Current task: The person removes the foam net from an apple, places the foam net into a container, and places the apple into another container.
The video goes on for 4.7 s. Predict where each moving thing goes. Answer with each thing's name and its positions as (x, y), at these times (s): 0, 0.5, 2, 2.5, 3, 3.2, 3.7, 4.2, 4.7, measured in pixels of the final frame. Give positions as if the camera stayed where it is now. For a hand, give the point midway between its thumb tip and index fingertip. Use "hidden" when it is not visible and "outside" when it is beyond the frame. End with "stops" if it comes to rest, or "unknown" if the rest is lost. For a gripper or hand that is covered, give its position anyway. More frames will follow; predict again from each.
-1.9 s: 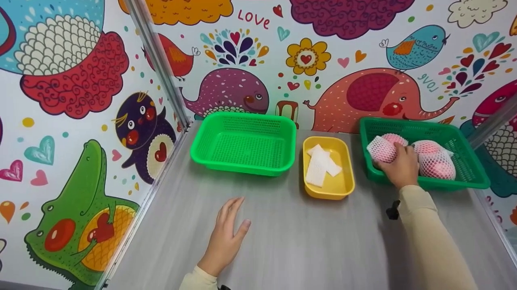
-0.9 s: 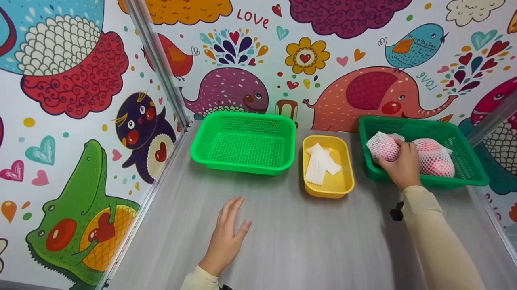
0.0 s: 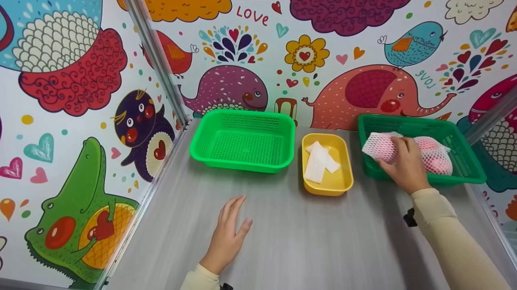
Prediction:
red apple: (384, 147) (382, 154) (342, 186) (325, 198) (314, 207) (313, 208) (308, 212) (316, 215) (317, 216)
white foam net: (379, 146) (376, 153) (335, 189) (319, 200) (308, 210) (307, 211) (303, 215) (316, 215) (319, 216)
left hand: (249, 209) (250, 209) (259, 212) unknown
right hand: (383, 153) (382, 161) (341, 200) (324, 211) (312, 219) (312, 220) (307, 222) (315, 224) (325, 238)

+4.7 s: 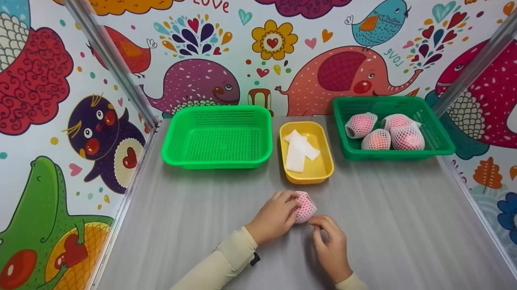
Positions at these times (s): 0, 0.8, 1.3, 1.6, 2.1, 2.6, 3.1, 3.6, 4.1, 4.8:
red apple: (302, 207) (303, 207) (303, 208) (302, 212) (299, 211) (291, 215) (287, 216) (286, 215) (290, 220) (290, 220)
white foam net: (304, 207) (303, 211) (303, 208) (303, 212) (301, 211) (296, 215) (299, 217) (310, 213) (320, 186) (306, 153)
left hand: (299, 212) (298, 210) (295, 210) (294, 213) (288, 216) (287, 218) (286, 220) (287, 220) (291, 224) (290, 225)
right hand: (312, 227) (316, 221) (310, 213) (303, 215) (303, 214) (300, 218) (306, 219) (323, 215) (333, 197) (313, 163)

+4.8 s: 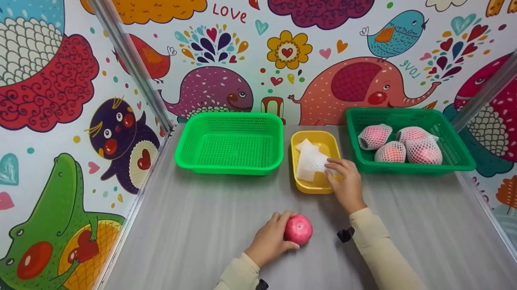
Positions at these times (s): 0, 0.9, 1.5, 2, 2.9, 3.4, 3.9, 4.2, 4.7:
red apple: (298, 230) (298, 229) (299, 228) (294, 219) (237, 162) (213, 148) (206, 149) (205, 152) (205, 153)
white foam net: (317, 162) (313, 167) (309, 166) (308, 163) stops
left hand: (298, 235) (298, 236) (299, 234) (293, 224) (239, 165) (216, 151) (207, 151) (204, 152) (203, 154)
right hand: (324, 172) (312, 189) (311, 187) stops

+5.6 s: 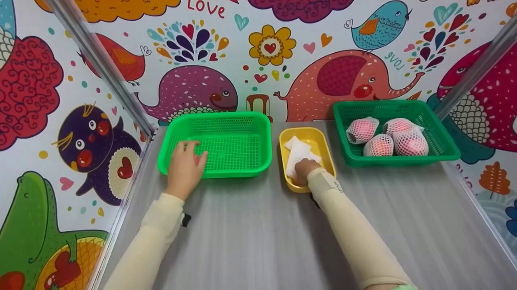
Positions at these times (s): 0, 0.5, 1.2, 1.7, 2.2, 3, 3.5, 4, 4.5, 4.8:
white foam net: (299, 160) (298, 161) (302, 168) (307, 172) stops
apple wrapped in foam net: (362, 130) (362, 130) (362, 130) (362, 130) (358, 128) (357, 126) (355, 127) (355, 127) (355, 125) (355, 121)
left hand: (205, 152) (246, 209) (256, 234) (253, 231) (245, 231) (241, 228) (241, 229) (242, 230) stops
right hand: (301, 181) (301, 181) (306, 181) (363, 139) (355, 132) (359, 131) (357, 132) (355, 131) (354, 129) (355, 124)

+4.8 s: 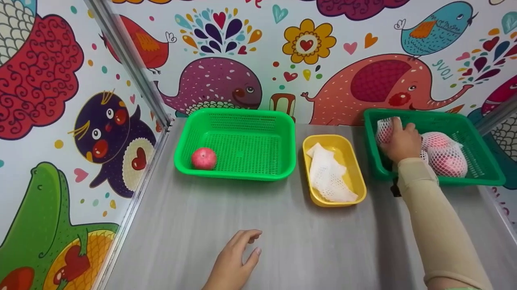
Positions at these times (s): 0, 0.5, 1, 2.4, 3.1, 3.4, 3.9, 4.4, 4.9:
apple wrapped in foam net: (388, 131) (387, 124) (379, 122) (345, 191) (315, 233) (312, 237) stops
left hand: (263, 244) (264, 245) (267, 246) (287, 244) (316, 216) (312, 222) (307, 222) (313, 218) (309, 226)
right hand: (387, 135) (385, 127) (376, 130) (342, 208) (316, 244) (313, 248) (316, 259) (313, 259) (317, 245)

